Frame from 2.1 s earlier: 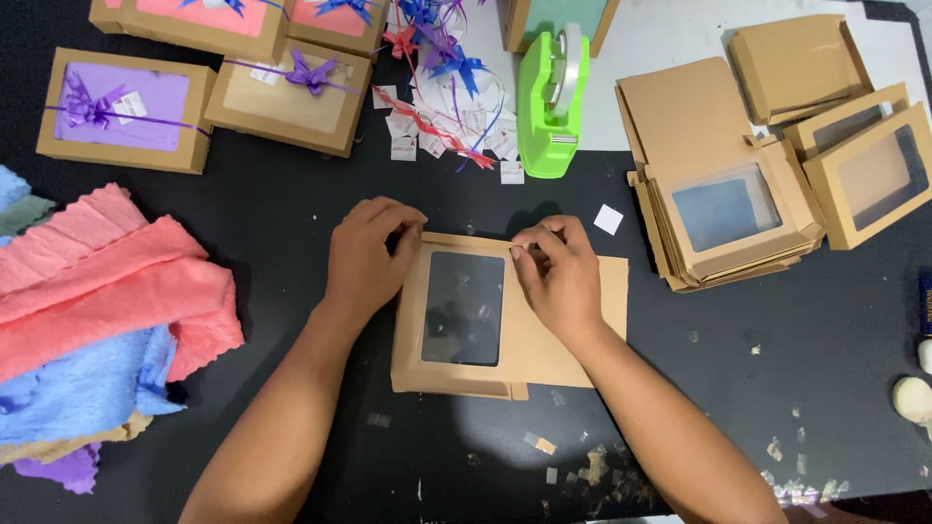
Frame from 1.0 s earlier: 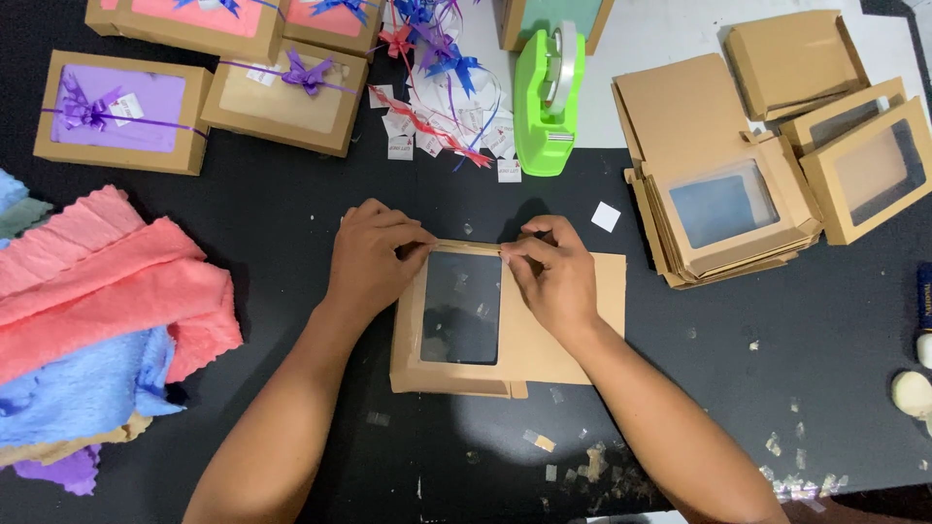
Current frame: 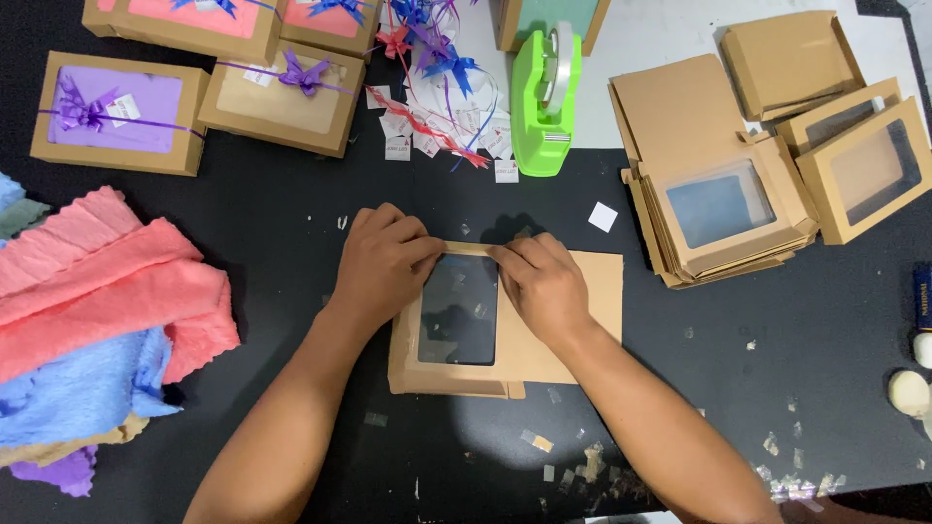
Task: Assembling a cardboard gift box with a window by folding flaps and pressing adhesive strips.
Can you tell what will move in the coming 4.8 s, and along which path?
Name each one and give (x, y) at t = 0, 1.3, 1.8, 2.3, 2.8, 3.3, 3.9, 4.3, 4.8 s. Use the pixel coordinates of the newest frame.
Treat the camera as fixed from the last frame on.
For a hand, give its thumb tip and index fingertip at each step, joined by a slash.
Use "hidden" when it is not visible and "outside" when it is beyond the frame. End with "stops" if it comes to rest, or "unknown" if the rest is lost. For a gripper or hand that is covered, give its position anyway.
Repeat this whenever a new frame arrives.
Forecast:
left hand: (439, 249)/(443, 250) (449, 273)/(454, 256) (437, 260)/(434, 238) (431, 252)/(428, 218) (423, 251)/(418, 217) (415, 254)/(420, 226) (413, 268)/(419, 242) stops
right hand: (505, 255)/(491, 254) (485, 269)/(483, 263) (494, 261)/(492, 247) (493, 261)/(488, 241) (484, 263)/(484, 225) stops

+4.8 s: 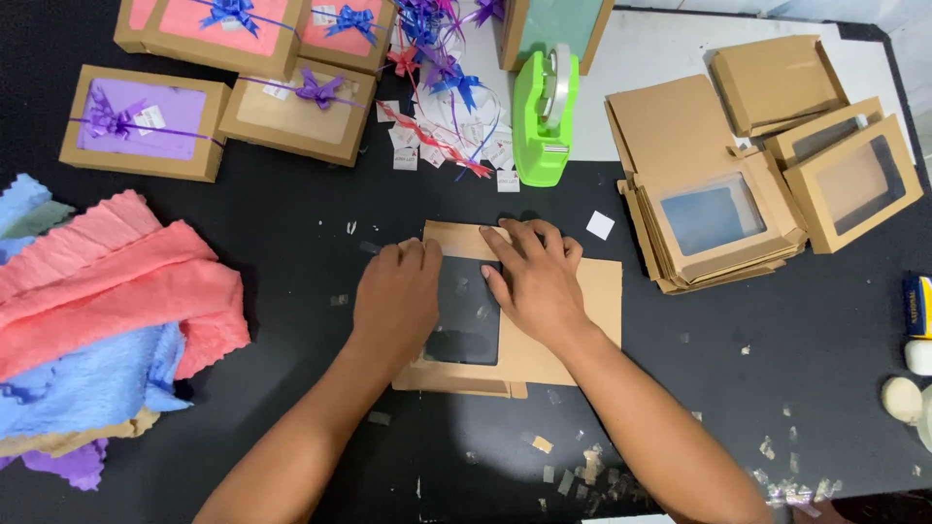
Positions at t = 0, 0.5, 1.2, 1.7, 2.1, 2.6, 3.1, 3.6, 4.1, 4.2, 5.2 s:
brown cardboard gift box blank with window: (504, 317) (507, 318) (476, 358) (469, 354) (465, 331) (464, 333) (464, 343) (465, 340) (463, 349) stops
left hand: (425, 271)/(430, 247) (434, 268)/(447, 232) (415, 273)/(425, 258) (416, 263)/(423, 234) (409, 236)/(400, 221) (417, 236)/(414, 223) (405, 239)/(395, 234) (408, 239)/(404, 224) (405, 237)/(421, 240) stops
right hand: (488, 267)/(483, 231) (515, 276)/(505, 243) (515, 271)/(525, 244) (529, 245)/(529, 244) (553, 236)/(550, 227) (547, 237)/(545, 225) (530, 242)/(530, 227) (539, 242)/(531, 222) (525, 242)/(523, 234) (525, 243)/(522, 240) (552, 228)/(543, 222)

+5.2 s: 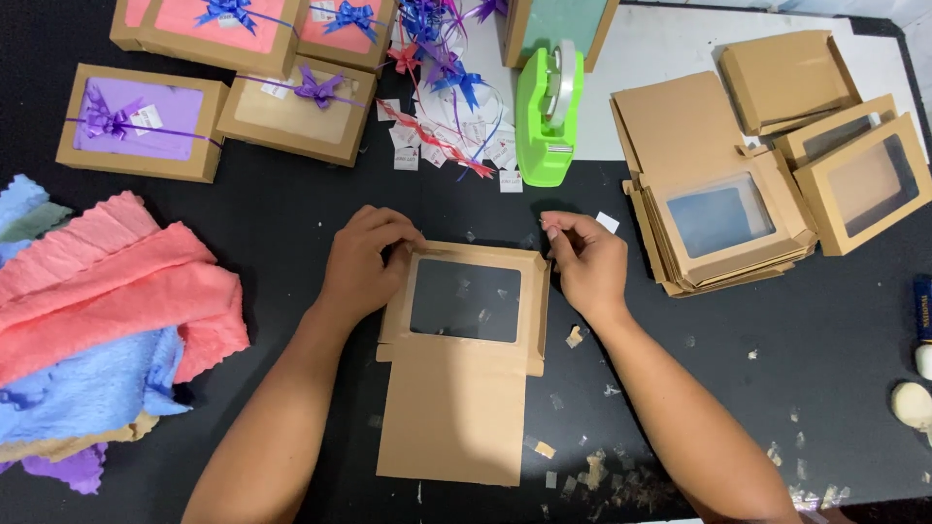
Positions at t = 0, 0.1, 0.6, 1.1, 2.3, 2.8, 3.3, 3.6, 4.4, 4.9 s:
brown cardboard gift box blank with window: (460, 357) (460, 357) (460, 356) (460, 356) (462, 357) (461, 356) (463, 357) (463, 362) (472, 373) (478, 386)
left hand: (406, 241)/(422, 248) (405, 242)/(421, 247) (408, 240)/(422, 244) (407, 240)/(423, 247) (411, 240)/(424, 242) (408, 238)/(426, 230) (423, 239)/(427, 236) (423, 245)/(426, 238) (433, 265)/(430, 258) (440, 280)/(436, 276)
right hand: (555, 228)/(546, 222) (555, 228)/(547, 221) (567, 217)/(555, 237) (560, 226)/(555, 221) (547, 229)/(547, 230) (556, 227)/(553, 219) (536, 238)/(537, 235) (523, 257)/(523, 240) (517, 262)/(513, 238) (509, 273)/(506, 245)

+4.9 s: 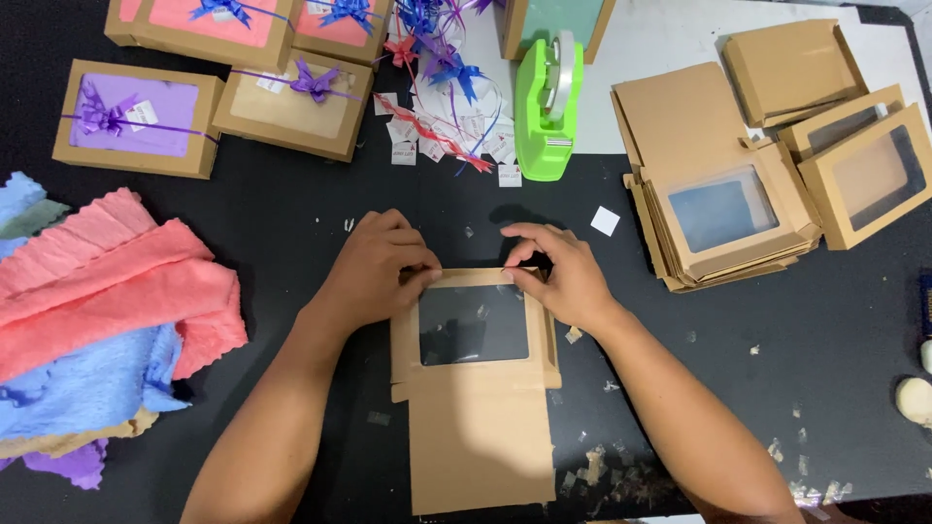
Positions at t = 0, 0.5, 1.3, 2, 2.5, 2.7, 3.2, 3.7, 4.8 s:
brown cardboard gift box blank with window: (476, 383) (477, 385) (473, 384) (476, 389) (461, 347) (445, 322) (432, 342) (436, 349) (441, 340)
left hand: (438, 277)/(434, 273) (453, 275)/(448, 276) (482, 273)/(472, 268) (479, 259)/(463, 269) (450, 243)/(442, 219) (422, 240)/(414, 211) (421, 257)/(437, 254) (439, 281)/(451, 257) (445, 270)/(456, 260)
right hand: (508, 270)/(505, 241) (507, 273)/(498, 233) (499, 271)/(487, 244) (491, 277)/(482, 244) (515, 249)/(519, 225) (525, 240)/(529, 220) (517, 255)/(522, 221) (513, 257)/(515, 217) (527, 244)/(530, 213)

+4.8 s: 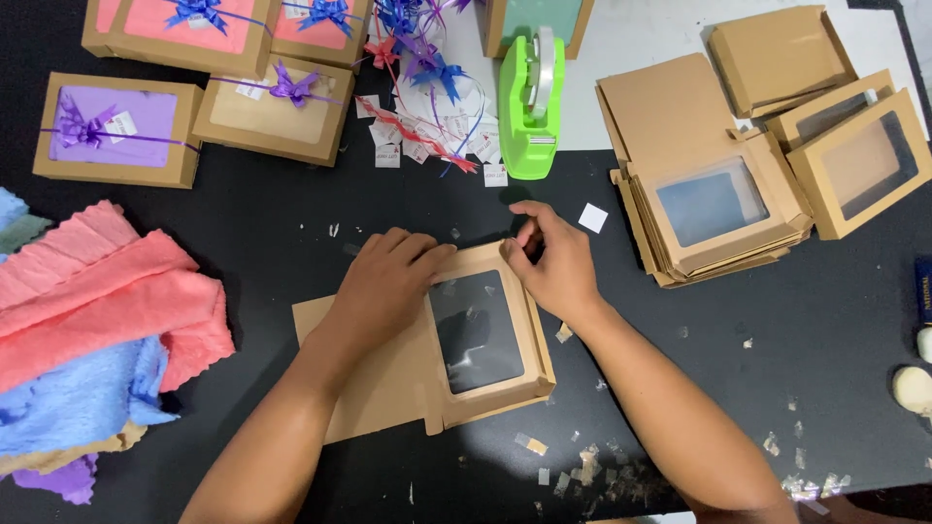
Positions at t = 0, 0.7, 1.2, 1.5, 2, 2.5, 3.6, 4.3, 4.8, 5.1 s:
left hand: (431, 272)/(442, 262) (433, 279)/(446, 263) (434, 279)/(446, 268) (435, 272)/(438, 270) (445, 288)/(447, 278) (460, 289)/(463, 275) (456, 284)/(465, 268) (454, 284)/(468, 267) (447, 276)/(456, 265) (442, 275)/(454, 264)
right hand: (514, 244)/(516, 212) (520, 244)/(511, 212) (519, 243)/(506, 217) (517, 242)/(497, 225) (498, 259)/(484, 247) (492, 268)/(476, 235) (493, 260)/(479, 219) (495, 257)/(488, 217) (499, 250)/(495, 231) (501, 248)/(506, 243)

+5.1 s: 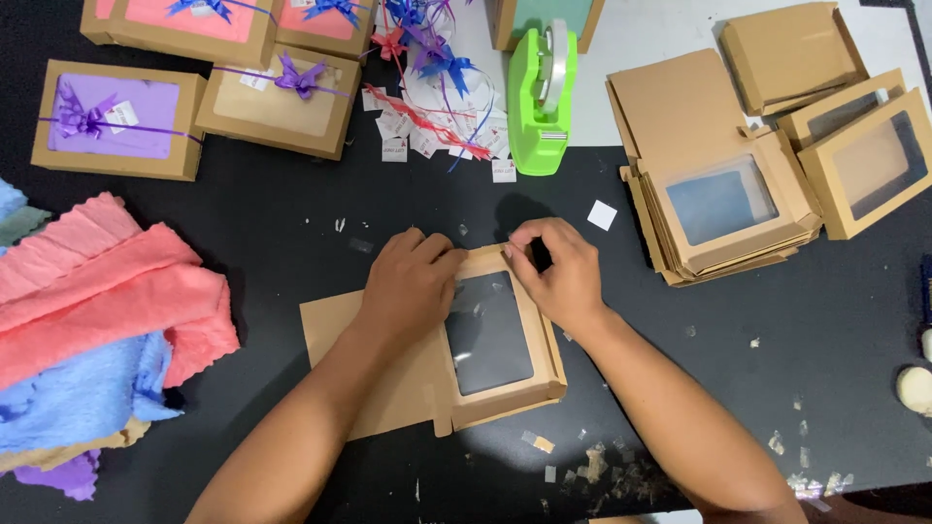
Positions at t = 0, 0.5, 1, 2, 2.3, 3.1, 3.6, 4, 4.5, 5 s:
right hand: (510, 246)/(516, 240) (510, 246)/(521, 250) (525, 232)/(514, 230) (552, 215)/(546, 206) (555, 217)/(555, 210) (529, 233)/(519, 222) (531, 233)/(518, 224) (533, 237)/(516, 226) (527, 235)/(517, 223) (523, 235)/(514, 229)

